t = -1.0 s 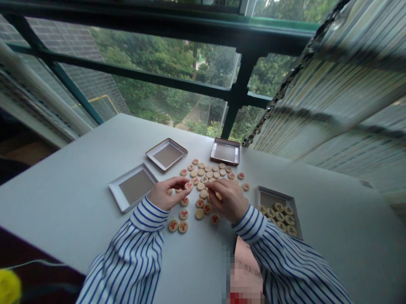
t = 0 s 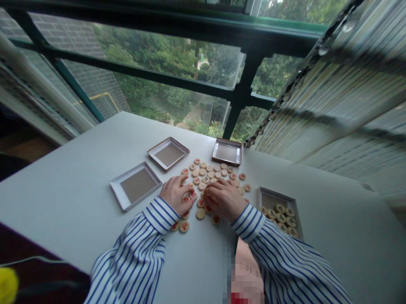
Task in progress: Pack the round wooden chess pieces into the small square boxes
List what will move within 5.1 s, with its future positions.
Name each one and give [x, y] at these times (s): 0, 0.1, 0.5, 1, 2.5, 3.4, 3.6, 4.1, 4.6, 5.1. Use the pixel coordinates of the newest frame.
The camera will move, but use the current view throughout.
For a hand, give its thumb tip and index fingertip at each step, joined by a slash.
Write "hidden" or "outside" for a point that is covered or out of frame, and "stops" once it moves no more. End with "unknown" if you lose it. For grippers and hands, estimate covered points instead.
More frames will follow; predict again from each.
left hand: [194, 196]/[193, 192] [193, 198]/[193, 192] [192, 195]/[194, 184] [192, 192]/[197, 180] [185, 180]/[187, 173] [164, 168]/[165, 164] [181, 177]/[181, 171] [198, 187]/[201, 181] [203, 188]/[205, 185] [204, 185]/[204, 180]
right hand: [206, 198]/[205, 195] [206, 198]/[205, 197] [204, 197]/[204, 197] [205, 192]/[205, 191] [206, 192]/[205, 191] [205, 193]/[203, 193] [204, 194]/[203, 193] [203, 196]/[205, 198] [209, 189]/[208, 189] [217, 180]/[216, 181]

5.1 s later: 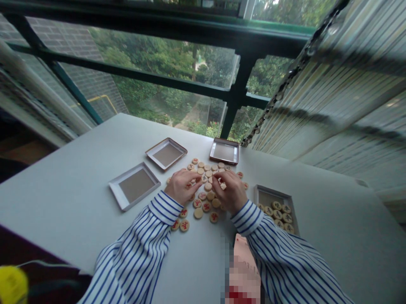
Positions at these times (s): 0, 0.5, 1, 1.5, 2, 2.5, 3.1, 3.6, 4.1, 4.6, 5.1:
round wooden chess piece with red character: [200, 180] [197, 176] [199, 178] [199, 186] [198, 188] stops
round wooden chess piece with red character: [198, 214] [198, 214] [198, 214] [198, 214] [198, 214] [198, 214] [200, 213] [197, 202] [196, 206] [198, 214] [196, 217]
left hand: [201, 183]/[202, 179] [197, 175]/[198, 171] [200, 177]/[201, 174] [188, 171]/[189, 169] [185, 171]/[186, 169] [198, 215]/[197, 210] [202, 215]/[201, 213] [196, 207]/[197, 199] [197, 205]/[200, 200] [174, 215]/[173, 200] [186, 228]/[188, 209]
right hand: [215, 179]/[213, 179] [215, 178]/[213, 178] [202, 186]/[199, 179] [199, 190]/[198, 188] [197, 192]/[196, 191] [209, 190]/[205, 187] [211, 201]/[207, 198] [209, 205]/[203, 197] [202, 214]/[198, 204] [198, 218]/[197, 210] [206, 209]/[202, 200]

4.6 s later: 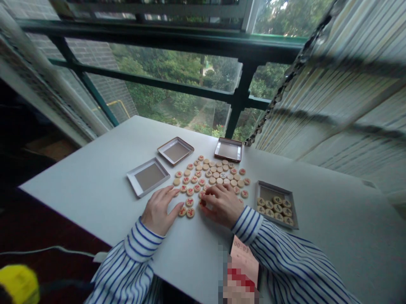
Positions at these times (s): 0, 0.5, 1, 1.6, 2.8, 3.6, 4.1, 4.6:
round wooden chess piece with black character: hidden hidden hidden hidden [213, 172] [216, 174] [219, 174] [238, 176]
left hand: [182, 202]/[180, 190] [191, 215]/[193, 199] [192, 209]/[195, 193] [216, 180]/[213, 181] [213, 168]/[214, 167] [215, 173]/[217, 170] [220, 175]/[220, 170] [241, 181]/[239, 172]
right hand: [202, 206]/[201, 199] [209, 198]/[206, 191] [225, 186]/[222, 182] [228, 182]/[224, 179] [227, 181]/[224, 177] [228, 179]/[224, 174] [247, 175]/[243, 169] [276, 179]/[271, 172]

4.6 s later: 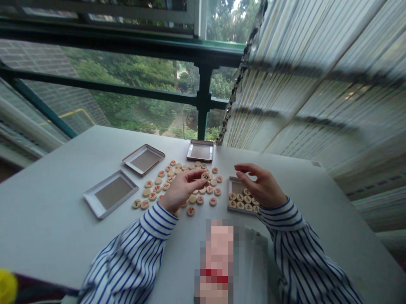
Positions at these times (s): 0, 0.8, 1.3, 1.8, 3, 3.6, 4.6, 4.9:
round wooden chess piece with black character: [206, 176] [239, 174] [239, 175] [239, 177] [238, 177] [238, 177] [236, 178] [244, 181]
left hand: [207, 180]/[207, 172] [241, 178]/[238, 172] [241, 180]/[238, 175] [240, 182]/[237, 174] [238, 176]/[237, 175] [240, 180]/[239, 177] [237, 177]/[237, 177] [232, 179]/[231, 174]
right hand: [238, 174]/[234, 167] [247, 177]/[241, 172] [243, 177]/[237, 176] [242, 178]/[237, 175] [241, 178]/[237, 177] [239, 178]/[236, 178] [236, 184]/[233, 178] [244, 183]/[241, 178]

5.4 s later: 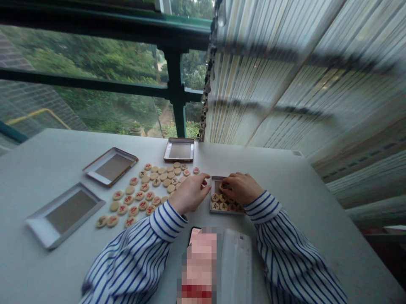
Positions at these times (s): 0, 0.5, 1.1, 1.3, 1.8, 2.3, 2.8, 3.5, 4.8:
left hand: [211, 186]/[212, 179] [210, 186]/[212, 178] [211, 186]/[212, 179] [211, 187]/[213, 179] [211, 187]/[212, 180] [210, 188]/[211, 180] [209, 187]/[210, 179] [193, 169]/[193, 161] [102, 195]/[105, 187]
right hand: [223, 188]/[223, 186] [222, 189]/[222, 186] [225, 188]/[221, 189] [225, 190]/[221, 190] [226, 189]/[222, 190] [235, 182]/[229, 181] [235, 182]/[229, 182] [234, 172]/[229, 169] [218, 184]/[213, 180]

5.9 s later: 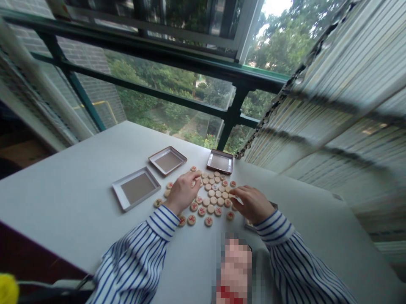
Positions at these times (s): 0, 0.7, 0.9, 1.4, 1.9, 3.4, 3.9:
left hand: [200, 180]/[202, 177] [197, 184]/[199, 178] [198, 184]/[201, 178] [200, 186]/[203, 179] [206, 189]/[208, 182] [203, 191]/[202, 187] [203, 191]/[201, 187]
right hand: [232, 198]/[229, 196] [207, 188]/[210, 189] [208, 188]/[210, 189] [207, 186]/[208, 187] [208, 181]/[205, 184] [212, 191]/[213, 190] [212, 193]/[213, 191]

